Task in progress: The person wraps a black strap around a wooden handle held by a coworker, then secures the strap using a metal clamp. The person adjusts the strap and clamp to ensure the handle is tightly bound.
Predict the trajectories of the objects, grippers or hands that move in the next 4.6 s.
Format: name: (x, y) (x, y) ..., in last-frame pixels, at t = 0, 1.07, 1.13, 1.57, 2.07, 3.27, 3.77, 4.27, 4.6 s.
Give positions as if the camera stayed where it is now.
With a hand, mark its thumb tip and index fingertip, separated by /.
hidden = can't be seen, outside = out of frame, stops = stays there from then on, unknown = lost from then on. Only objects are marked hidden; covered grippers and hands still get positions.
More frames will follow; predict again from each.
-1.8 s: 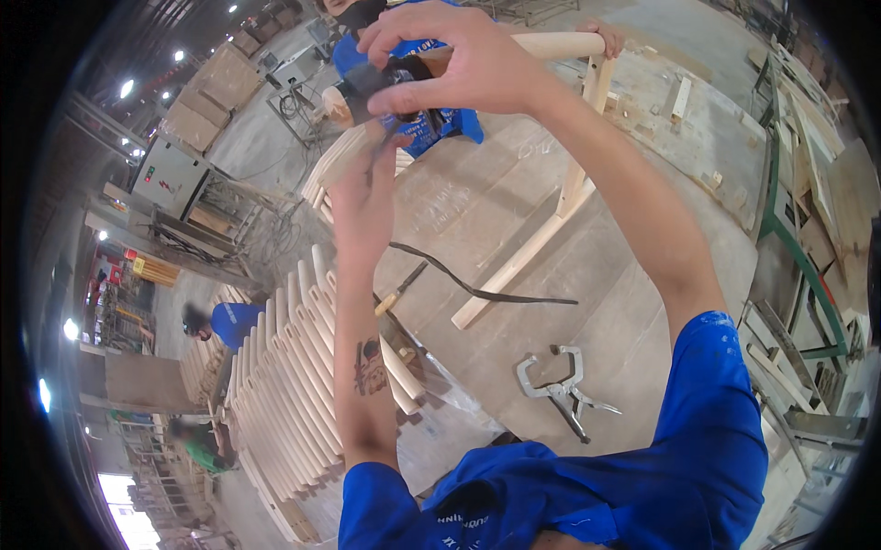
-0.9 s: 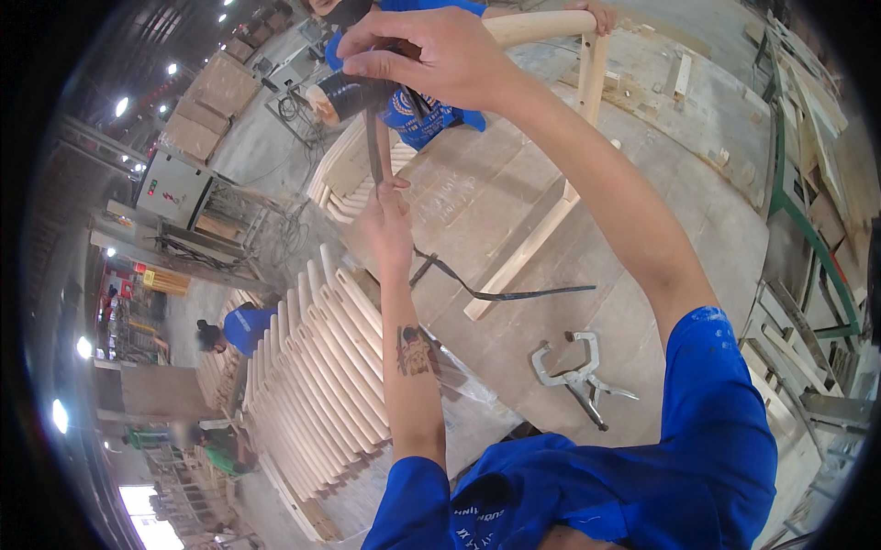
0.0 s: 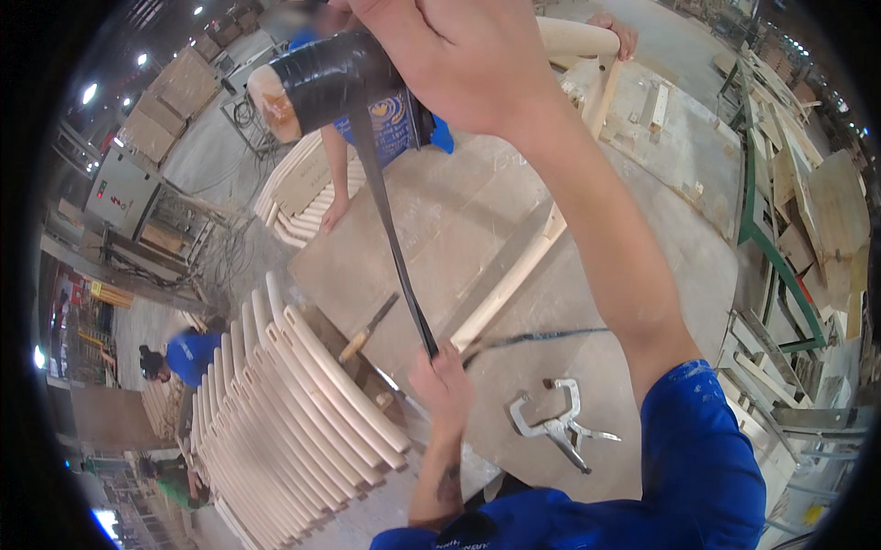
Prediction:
black rubber strap: (390, 227) (786, 170) (795, 170) (662, 168) (389, 143) (389, 182) (364, 232) (389, 188) (324, 155)
left hand: (434, 348)/(445, 350) (646, 484)/(641, 467) (657, 475)/(650, 460) (737, 405)/(736, 386) unknown
right hand: outside/(358, 11) outside outside outside outside (441, 13)/(446, 56) (342, 4)/(374, 58) (322, 3)/(343, 43) (326, 2)/(353, 43)

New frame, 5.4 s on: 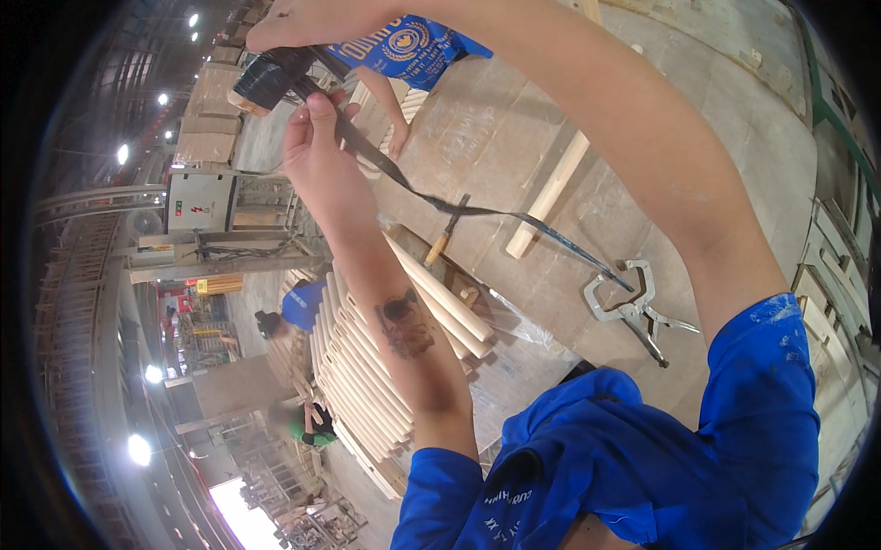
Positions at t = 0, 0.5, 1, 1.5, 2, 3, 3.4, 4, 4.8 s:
black rubber strap: (352, 137) (348, 133) (352, 129) (333, 91) (335, 191) (249, 116) (306, 78) (370, 117) (378, 108)
left hand: (315, 90)/(327, 92) (305, 82)/(317, 90) (267, 77)/(261, 76) (353, 88)/(350, 80) (346, 259)/(363, 219) (192, 31)/(207, 8) (310, 75)/(322, 54) (371, 152)/(374, 129) (373, 168)/(427, 159)
right hand: (254, 44)/(294, 30) (252, 53)/(263, 45) (252, 42)/(280, 48) (296, 27)/(308, 25) (255, 42)/(285, 39) (270, 41)/(265, 30) (286, 57)/(300, 57) (277, 62)/(269, 67) (277, 39)/(275, 54)

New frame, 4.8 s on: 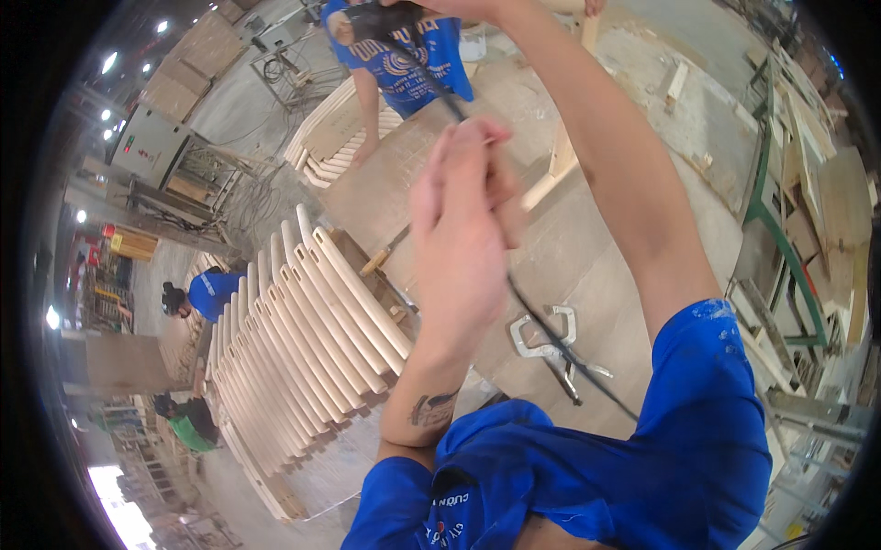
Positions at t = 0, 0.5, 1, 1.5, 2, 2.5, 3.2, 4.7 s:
black rubber strap: (443, 96) (634, 37) (411, 20) (428, 22) (397, 61) (406, 113) (470, 57) (419, 18)
left hand: (468, 127)/(505, 139) outside outside (393, 0)/(413, 6) (408, 78)/(443, 76) (359, 32)/(390, 36) (554, 138)/(546, 118) outside
right hand: (371, 2)/(354, 13) outside outside/(388, 2) (426, 8)/outside (387, 4)/outside (411, 10)/outside (393, 24)/outside (408, 60)/(413, 19)

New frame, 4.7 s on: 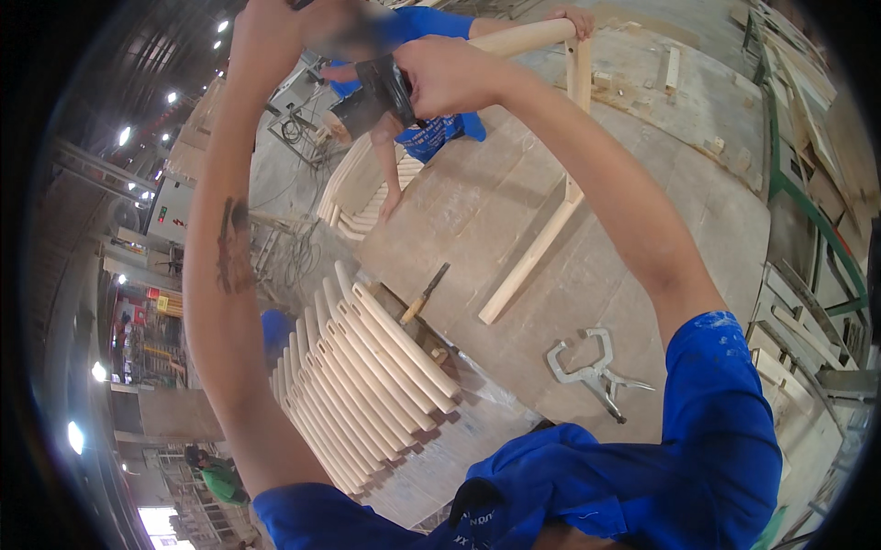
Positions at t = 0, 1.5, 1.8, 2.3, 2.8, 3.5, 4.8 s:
black rubber strap: (383, 94) (365, 106) (372, 97) (363, 101) (365, 85) (364, 104) (349, 104)
left hand: outside (428, 15)/(412, 26) (420, 26)/(424, 12) (352, 62)/(369, 41) (344, 112)/(370, 83) (367, 119)/(396, 69) (310, 150)/(319, 127)
right hand: (381, 138)/(381, 92) (374, 140)/(343, 90) (366, 141)/(342, 85) (384, 121)/(371, 90) (381, 118)/(390, 98) (363, 132)/(368, 98) (345, 145)/(375, 108)

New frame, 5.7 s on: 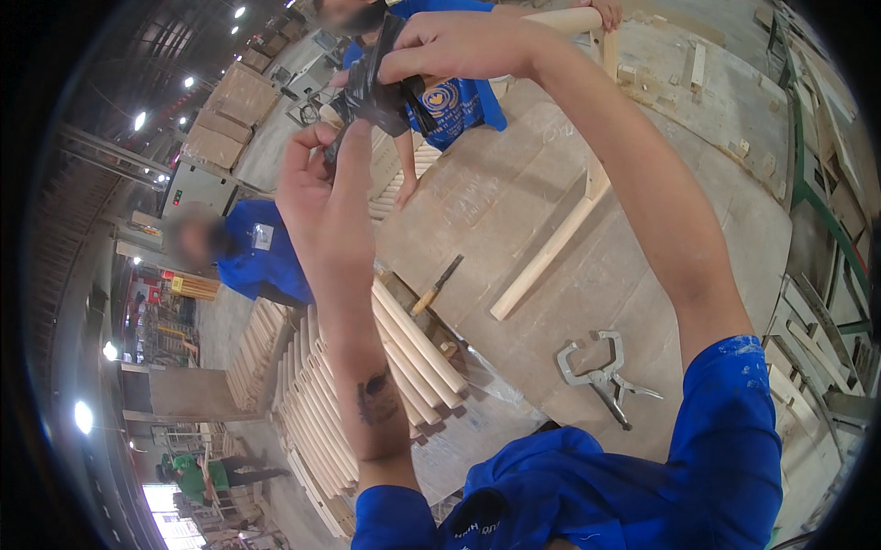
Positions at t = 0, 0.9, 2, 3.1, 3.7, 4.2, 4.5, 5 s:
black rubber strap: (366, 94) (361, 113) (377, 109) (364, 164) (401, 183) (403, 152) (358, 153) (380, 135)
left hand: (349, 131)/(341, 149) (353, 159)/(354, 159) (367, 169)/(369, 175) (363, 311)/(367, 311) (484, 293)/(477, 298) (503, 258)/(496, 250) (375, 175)/(349, 153) (351, 146)/(356, 121)
right hand: (369, 97)/(383, 107) (371, 68)/(398, 83) (357, 65)/(378, 54) (342, 90)/(345, 91) (336, 91)/(345, 91) (326, 103)/(346, 108) (334, 94)/(350, 103) (314, 128)/(336, 109)

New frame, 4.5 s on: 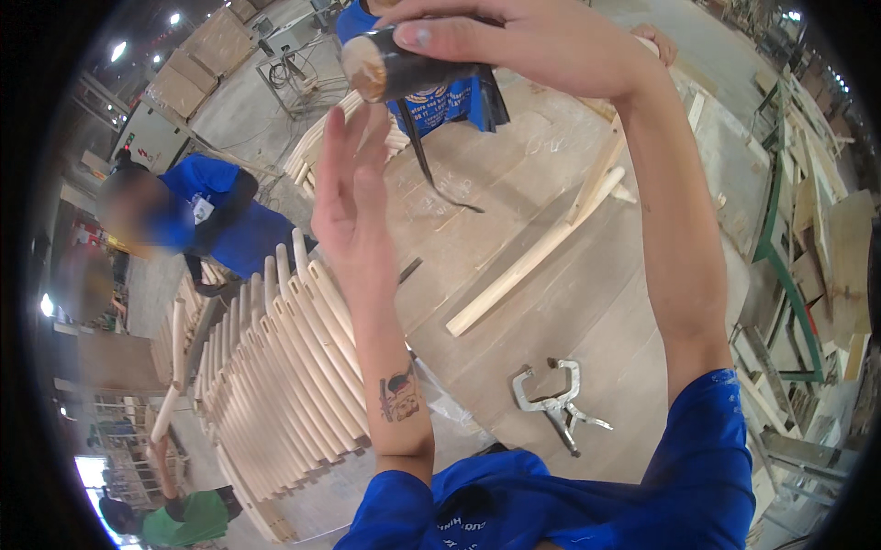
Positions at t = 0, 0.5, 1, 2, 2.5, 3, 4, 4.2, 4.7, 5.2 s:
black rubber strap: (410, 124) (435, 106) (428, 117) (394, 109) (385, 119) (363, 129) (485, 142) (492, 116) (505, 104) (491, 84)
left hand: (389, 156)/(354, 117) (382, 108)/(385, 75) (387, 103)/(393, 88) (431, 156)/(444, 177) (420, 188)/(429, 205) (403, 201)/(434, 224) (550, 205)/(555, 181) (595, 186)/(590, 160) (617, 165)/(608, 155) (480, 103)/(500, 94)
right hand: (432, 14)/(408, 46) (368, 58)/(382, 48) (405, 49)/(387, 59) (384, 40)/(423, 45) (389, 40)/(430, 66) outside outside outside/(501, 10) (532, 111)/(540, 91) (517, 99)/(517, 88)

